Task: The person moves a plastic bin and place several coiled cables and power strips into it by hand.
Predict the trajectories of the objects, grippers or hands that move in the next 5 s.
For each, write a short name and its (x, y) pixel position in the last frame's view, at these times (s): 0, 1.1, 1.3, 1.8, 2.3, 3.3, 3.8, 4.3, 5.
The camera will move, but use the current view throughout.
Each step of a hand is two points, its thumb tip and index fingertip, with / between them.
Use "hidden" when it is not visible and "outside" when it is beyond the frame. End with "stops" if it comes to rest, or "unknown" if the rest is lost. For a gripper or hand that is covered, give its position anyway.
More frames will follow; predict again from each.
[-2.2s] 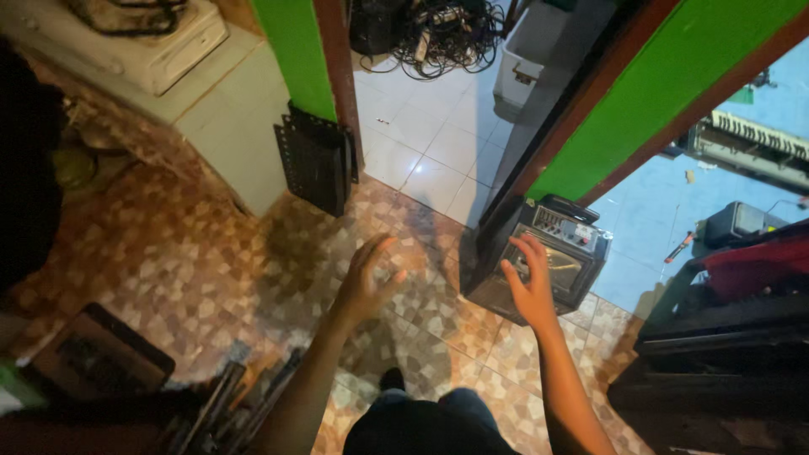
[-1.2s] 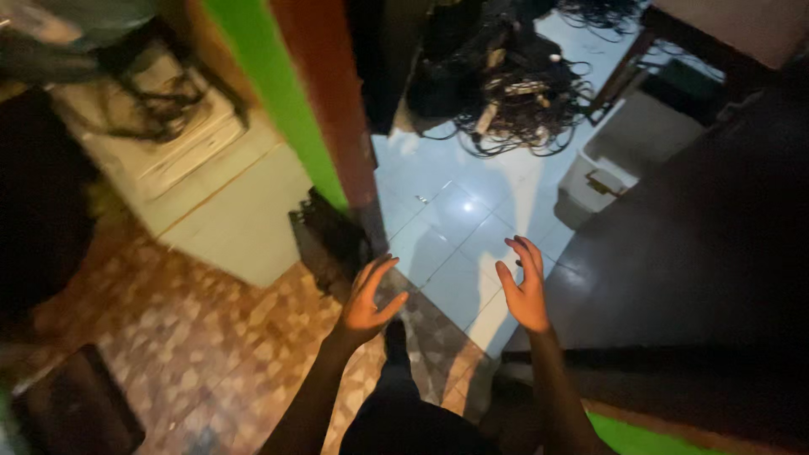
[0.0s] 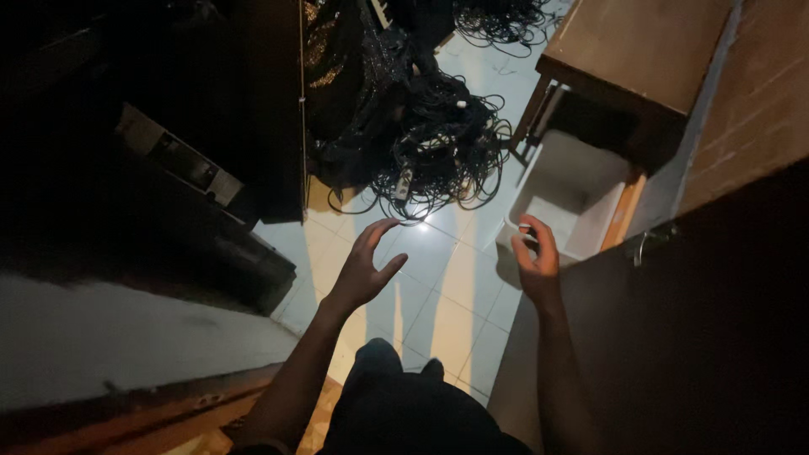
white plastic bin with yellow latch: (569, 202) (569, 202) (569, 202) (569, 202) (575, 102) (598, 73) (638, 18) outside outside
left hand: (405, 260)/(395, 222) outside outside (597, 36)/(599, 29) (556, 90)/(540, 90) (566, 34)/(560, 37) outside outside outside
right hand: (516, 239)/(523, 218) (634, 21)/(648, 10) (657, 13)/(669, 7) (637, 67)/(647, 67) (611, 127)/(630, 127) (631, 97)/(629, 110) (677, 44)/(672, 60) outside outside

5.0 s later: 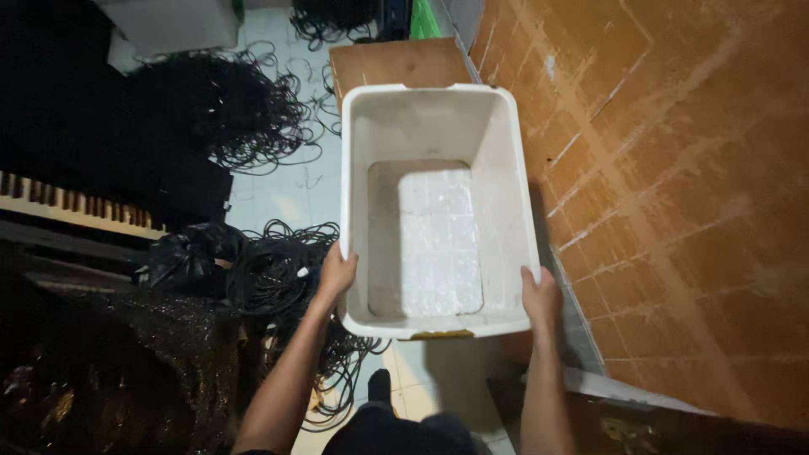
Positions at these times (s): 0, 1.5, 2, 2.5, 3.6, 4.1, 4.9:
white plastic bin with yellow latch: (436, 212) (450, 88) (422, 197) stops
coiled black cable with white power strip: (272, 276) (272, 276) (272, 276) (272, 276) (272, 276) (272, 276) (287, 325)
left hand: (354, 254)/(348, 241) (377, 108)/(368, 108) (384, 123)/(368, 104) (339, 225)/(335, 205) outside outside/(101, 447) (278, 353)/(275, 354)
right hand: (526, 269)/(531, 271) (539, 94)/(553, 104) (509, 79)/(507, 68) (455, 147)/(448, 143) (220, 358)/(215, 357) (198, 311)/(194, 312) (278, 338)/(274, 323)

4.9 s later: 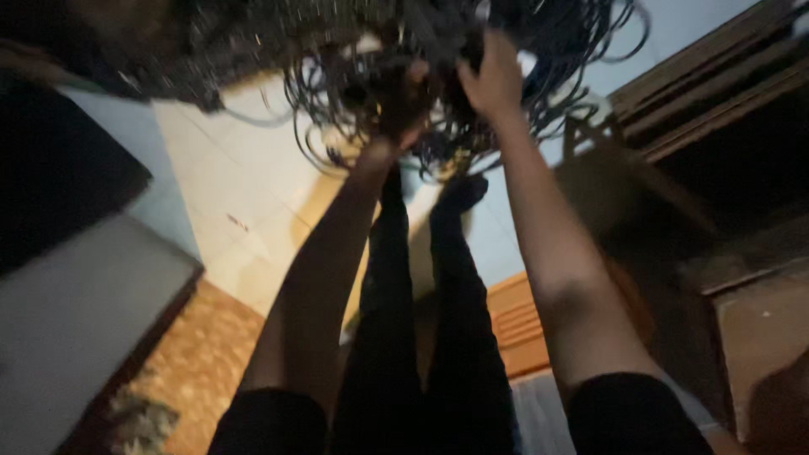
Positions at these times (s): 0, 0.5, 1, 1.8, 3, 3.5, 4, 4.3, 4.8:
coiled black cable with white power strip: (487, 44) (509, 36) (541, 23) outside outside outside outside outside (670, 53)
left hand: (437, 84)/(427, 64) (444, 116)/(434, 98) (454, 168)/(455, 138) outside unknown

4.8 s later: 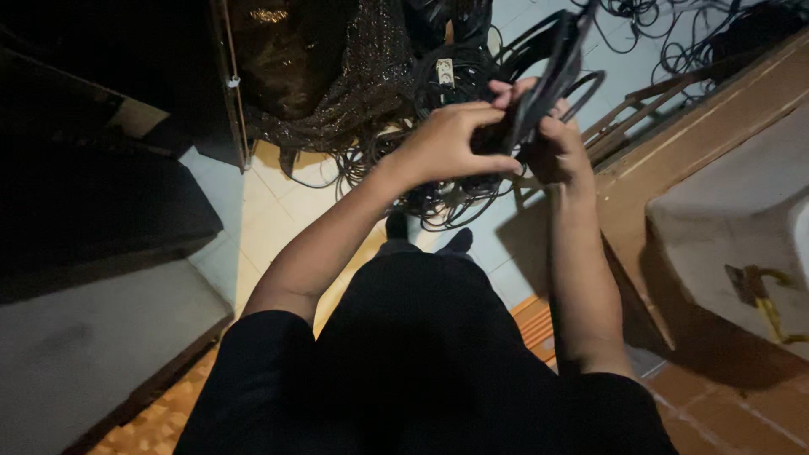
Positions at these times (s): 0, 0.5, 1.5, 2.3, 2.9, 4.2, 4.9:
coiled black cable with white power strip: (544, 88) (691, 133) (723, 258) (686, 193) (635, 167) (416, 93) (527, 156)
left hand: (508, 155)/(498, 122) (513, 141)/(533, 161) (375, 91)/(392, 101) (313, 72)/(334, 75) (588, 213)/(615, 158) unknown
right hand: (544, 120)/(522, 95) outside/(764, 177) outside/(787, 308) outside/(743, 196) (653, 163)/(648, 124) (537, 227)/(536, 214) (574, 158)/(614, 140)

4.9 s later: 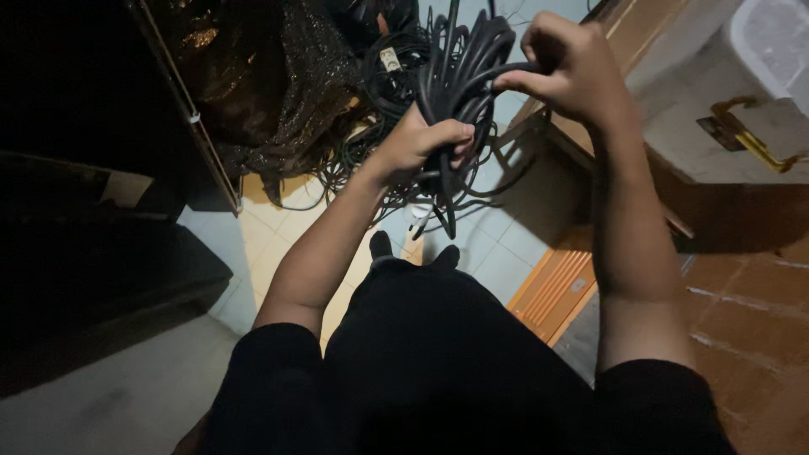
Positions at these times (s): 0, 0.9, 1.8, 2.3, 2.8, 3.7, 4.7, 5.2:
coiled black cable with white power strip: (458, 95) (402, 108) (369, 58) (446, 95) (419, 82) (407, 70) (440, 98) (425, 116)
left hand: (471, 129)/(470, 125) (419, 145)/(413, 143) (398, 67)/(405, 73) (462, 129)/(464, 121) (420, 126)/(421, 122) (403, 89)/(406, 89) (404, 119)/(412, 120) (365, 92)/(375, 93)
right hand: (501, 84)/(531, 57) (481, 108)/(478, 112) (474, 126)/(479, 111) (466, 95)/(488, 56) (508, 111)/(511, 78) (541, 62)/(538, 37) (505, 74)/(514, 28) (519, 100)/(460, 115)

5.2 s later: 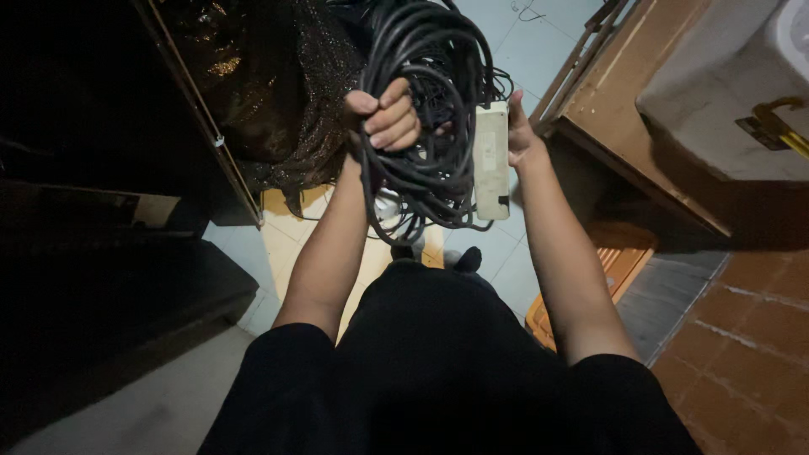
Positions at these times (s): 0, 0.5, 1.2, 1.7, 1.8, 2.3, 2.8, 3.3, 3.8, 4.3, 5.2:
coiled black cable with white power strip: (427, 120) (445, 120) outside outside outside hidden outside outside outside outside outside
left hand: (365, 106)/(375, 105) (372, 73)/(388, 82) outside unknown
right hand: (523, 94)/(463, 114) (538, 111)/(499, 129) outside outside unknown

